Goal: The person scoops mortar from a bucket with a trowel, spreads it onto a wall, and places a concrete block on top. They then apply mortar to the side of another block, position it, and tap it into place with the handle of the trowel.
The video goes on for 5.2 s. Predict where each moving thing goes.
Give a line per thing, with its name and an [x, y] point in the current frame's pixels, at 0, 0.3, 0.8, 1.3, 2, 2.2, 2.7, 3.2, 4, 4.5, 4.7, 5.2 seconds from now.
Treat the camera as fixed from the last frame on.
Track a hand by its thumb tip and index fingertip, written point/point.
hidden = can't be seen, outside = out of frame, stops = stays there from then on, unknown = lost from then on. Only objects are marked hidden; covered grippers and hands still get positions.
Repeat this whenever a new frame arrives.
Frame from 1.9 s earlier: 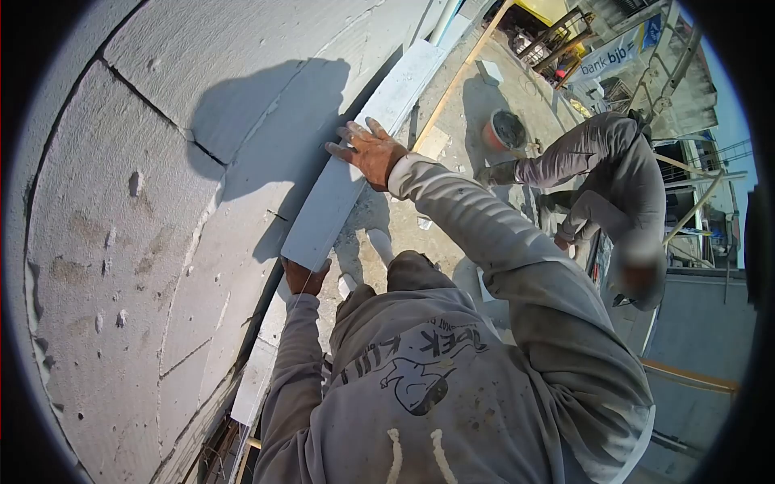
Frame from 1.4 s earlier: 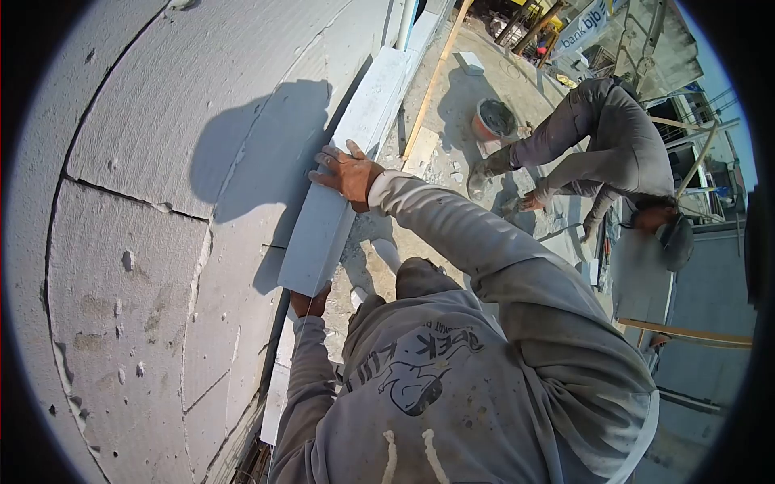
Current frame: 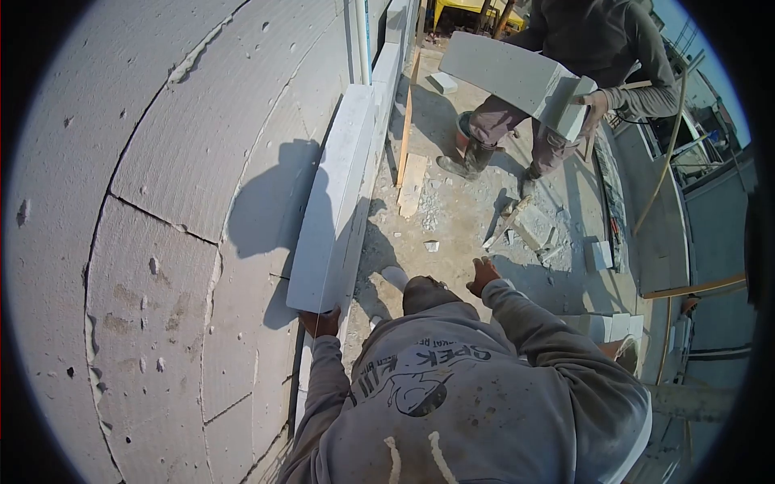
right hand: [469, 285]/[477, 260] [472, 265]/[482, 240] [476, 271]/[487, 246] [463, 273]/[471, 247] [460, 270]/[469, 245] [462, 271]/[469, 247] [455, 261]/[460, 237] [430, 241]/[431, 219] [334, 207]/[303, 206] [343, 203]/[304, 204] stops

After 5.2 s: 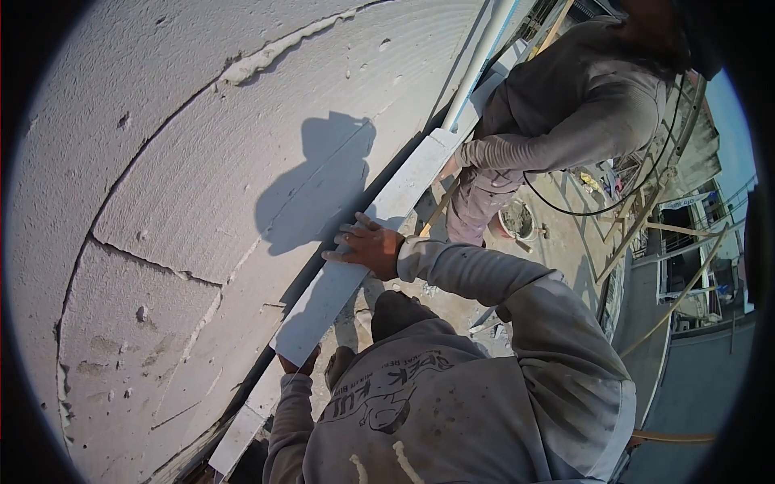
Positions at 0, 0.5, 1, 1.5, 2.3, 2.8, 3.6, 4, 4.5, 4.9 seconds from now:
long white concrete block: [361, 244] [352, 252] [359, 254] [355, 252] [358, 249] [357, 246] [357, 248] [355, 248] [337, 261] [349, 251]
left hand: [316, 348]/[305, 332] [318, 348]/[301, 336] [319, 347]/[295, 331] stops
right hand: [371, 271]/[330, 256] [450, 331]/[454, 296] [463, 394]/[479, 374] [454, 368]/[468, 346] [448, 376]/[462, 357] [451, 397]/[467, 381] [456, 404]/[471, 392] [460, 412]/[474, 400] [475, 449]/[492, 439] unknown

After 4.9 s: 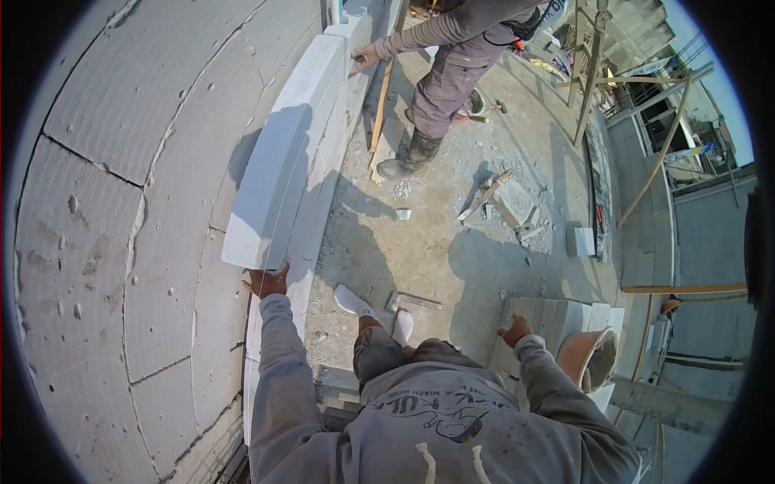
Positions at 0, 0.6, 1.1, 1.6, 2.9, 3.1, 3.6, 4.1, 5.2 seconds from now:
long white concrete block: [281, 157] [286, 156] [286, 160] [265, 191] [282, 152] [281, 154] [289, 160] [284, 168] [282, 172]
metal hatchet: [412, 301] [412, 301] [412, 301] [412, 301] [402, 277] [397, 233] [349, 66] [313, 65] [306, 76]
left hand: [289, 262]/[257, 254] [289, 264]/[259, 256] [289, 265]/[263, 256] [290, 264]/[263, 257] [287, 264]/[272, 260] [289, 268]/[273, 263] [290, 268]/[264, 256] [288, 264]/[261, 251] [286, 263]/[264, 249]

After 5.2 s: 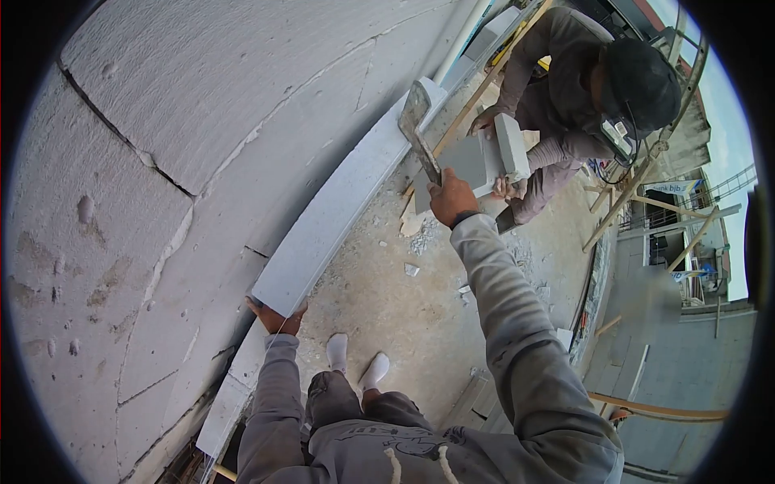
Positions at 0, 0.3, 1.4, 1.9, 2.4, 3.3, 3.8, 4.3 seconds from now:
long white concrete block: [333, 206] [331, 213] [348, 199] [355, 192] stops
metal hatchet: [418, 133] [437, 124] [380, 195] [428, 381] [442, 430] [453, 428] [463, 428] hidden
left hand: [306, 303]/[288, 280] [307, 302]/[285, 279] [307, 300]/[287, 276] [309, 303]/[269, 291] [391, 364]/[373, 339] [397, 358]/[387, 350] [425, 349]/[417, 341] [429, 365]/[419, 358]
right hand: [434, 184]/[447, 178] [433, 184]/[450, 174] [413, 263]/[423, 251] [440, 416]/[440, 412] [443, 450]/[448, 449] [456, 445]/[457, 446] [463, 444]/[463, 446] [478, 431]/[476, 426]

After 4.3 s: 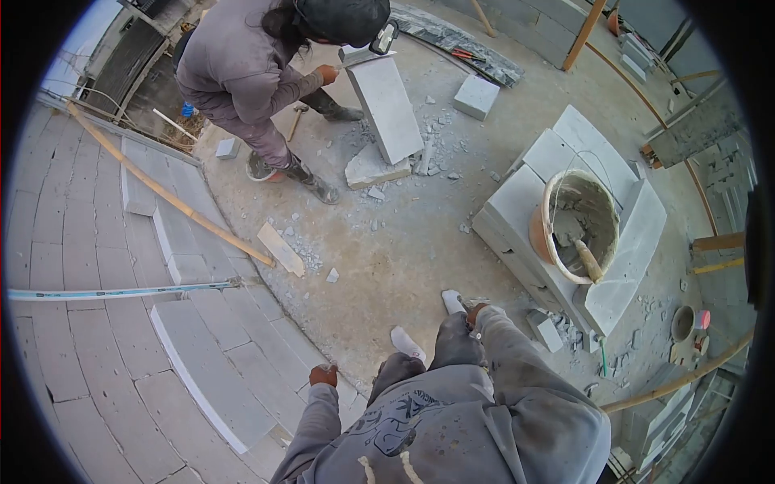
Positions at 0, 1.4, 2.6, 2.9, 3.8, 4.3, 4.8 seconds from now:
metal hatchet: hidden [457, 248] [449, 250] [448, 233] [451, 221] [455, 225] [459, 229]
left hand: [335, 366]/[330, 370] [384, 308]/[377, 297] [341, 336]/[341, 329] [344, 330]/[340, 323] [389, 288]/[380, 285] [393, 247]/[384, 245] [386, 276]/[384, 263]
right hand: [469, 320]/[471, 309] [496, 280]/[498, 276] [458, 298]/[467, 293] [470, 248]/[474, 245] [456, 154]/[458, 155] [456, 175]/[460, 176] [473, 175]/[474, 173]

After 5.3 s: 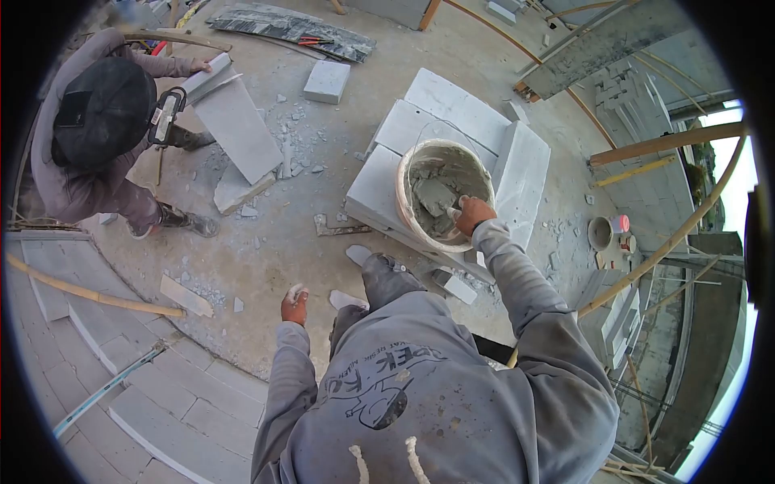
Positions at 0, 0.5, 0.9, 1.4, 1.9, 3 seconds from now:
wooden-handled trowel: [438, 200] [448, 203] [433, 181] [431, 228] [426, 215] [285, 396]
left hand: [303, 291]/[298, 284] [372, 231]/[363, 230] [413, 210]/[408, 217] [411, 210]/[402, 213] [408, 209]/[400, 212] [359, 426]/[367, 421]
right hand: [455, 213]/[464, 206] [478, 201]/[478, 188] [467, 172]/[468, 168] [473, 220]/[472, 215] [475, 225]/[469, 219] [326, 438]/[323, 436]

